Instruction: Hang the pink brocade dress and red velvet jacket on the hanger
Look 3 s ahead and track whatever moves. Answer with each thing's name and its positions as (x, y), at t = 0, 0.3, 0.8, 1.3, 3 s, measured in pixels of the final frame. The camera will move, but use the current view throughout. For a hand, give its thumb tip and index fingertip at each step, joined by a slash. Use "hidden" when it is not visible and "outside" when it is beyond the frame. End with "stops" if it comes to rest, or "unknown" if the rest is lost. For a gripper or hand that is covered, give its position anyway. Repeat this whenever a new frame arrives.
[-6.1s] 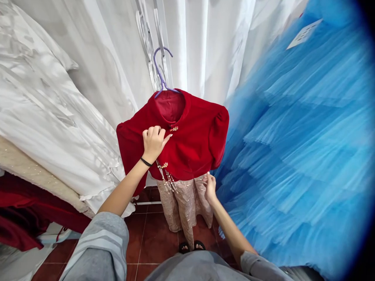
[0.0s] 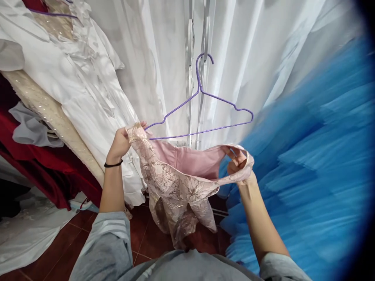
pink brocade dress: (179, 194) (188, 181) (207, 172) (203, 172) (196, 172)
left hand: (145, 133)/(143, 125) (166, 130)/(158, 130) (160, 115)/(158, 118) (169, 118)/(167, 121) (188, 217)/(180, 217)

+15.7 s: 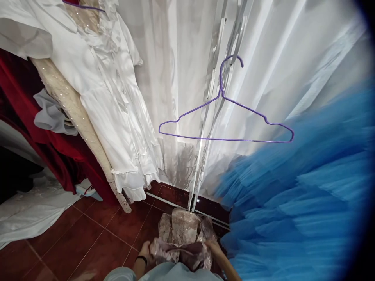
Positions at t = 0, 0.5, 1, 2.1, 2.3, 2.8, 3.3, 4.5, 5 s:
pink brocade dress: hidden (185, 218) (184, 198) (194, 192) (201, 189) (222, 180) (213, 185) (200, 177) (200, 177)

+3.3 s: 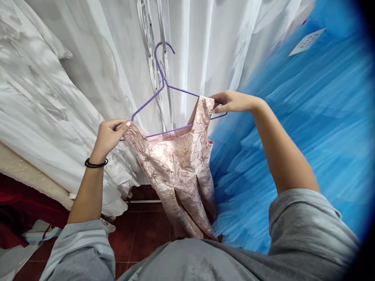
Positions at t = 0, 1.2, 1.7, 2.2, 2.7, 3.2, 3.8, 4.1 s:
pink brocade dress: (182, 170) (172, 166) stops
red velvet jacket: hidden hidden (183, 210) (182, 186) (177, 182) (146, 217) (43, 175) (89, 155)

